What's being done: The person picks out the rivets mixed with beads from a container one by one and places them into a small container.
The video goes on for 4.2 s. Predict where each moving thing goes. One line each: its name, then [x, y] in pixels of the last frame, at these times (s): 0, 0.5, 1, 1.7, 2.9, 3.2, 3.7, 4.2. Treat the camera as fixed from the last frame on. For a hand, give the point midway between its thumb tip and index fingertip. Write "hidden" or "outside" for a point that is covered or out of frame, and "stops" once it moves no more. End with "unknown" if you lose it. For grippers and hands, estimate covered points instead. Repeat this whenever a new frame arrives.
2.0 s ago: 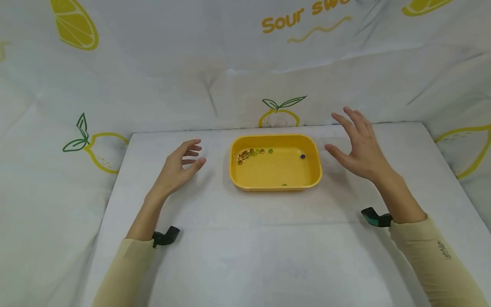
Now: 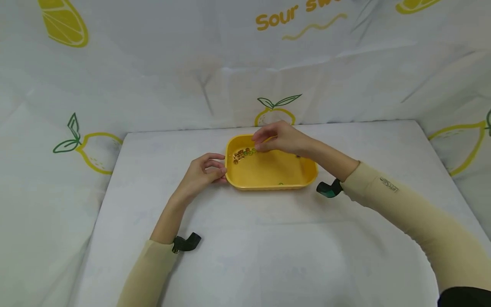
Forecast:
right hand: [261, 145] [252, 147] [249, 151] [248, 155] [250, 162] [250, 160] [257, 154] [263, 149]

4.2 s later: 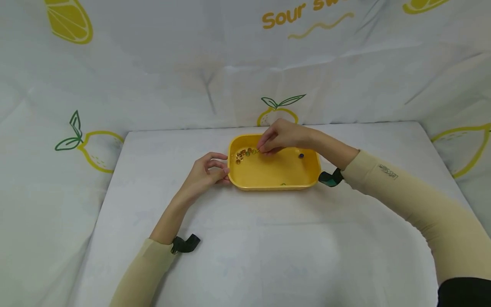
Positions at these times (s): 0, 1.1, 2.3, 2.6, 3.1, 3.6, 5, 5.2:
small copper rivet: [259, 149] [284, 138] [320, 139] [327, 142] [332, 149] [333, 151] hidden hidden
right hand: [266, 149] [294, 138] [329, 140] [336, 143] [342, 148] stops

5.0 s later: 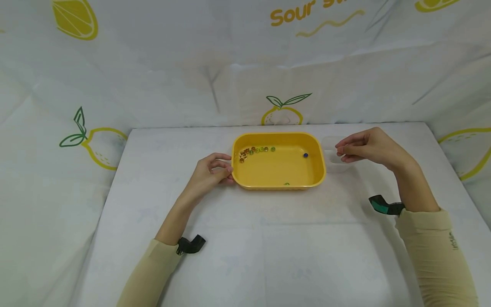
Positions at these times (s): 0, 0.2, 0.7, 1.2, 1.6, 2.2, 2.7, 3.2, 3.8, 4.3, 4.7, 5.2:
right hand: [346, 149] [346, 149] [343, 144] [331, 140] [318, 140] [294, 143] [283, 144] [272, 150] [256, 157] [250, 157] stops

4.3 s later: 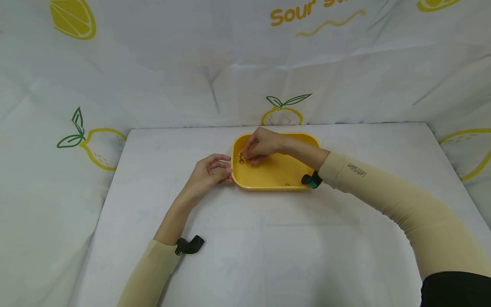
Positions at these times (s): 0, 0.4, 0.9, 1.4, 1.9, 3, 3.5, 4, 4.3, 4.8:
small copper rivet: hidden hidden hidden hidden hidden [257, 150] [263, 149] [272, 148] [280, 146] [296, 143]
right hand: [250, 157] [250, 159] [251, 161] [253, 162] [256, 163] [266, 150] [271, 149] [280, 147] [288, 146] [305, 144]

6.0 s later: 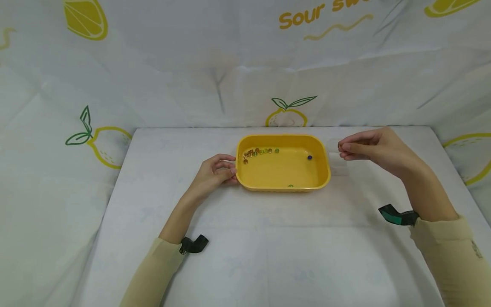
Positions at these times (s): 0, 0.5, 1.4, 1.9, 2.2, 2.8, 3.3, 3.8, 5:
small copper rivet: [341, 146] [346, 149] [347, 150] [348, 151] [347, 151] [347, 152] [345, 153] [334, 161] [334, 161]

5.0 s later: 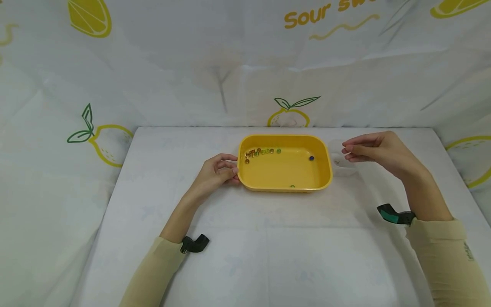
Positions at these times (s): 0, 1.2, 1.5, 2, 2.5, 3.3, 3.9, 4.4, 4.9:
right hand: [353, 147] [328, 139] [320, 139] [308, 137] [295, 138] [276, 145] [267, 147] [261, 155] [257, 157]

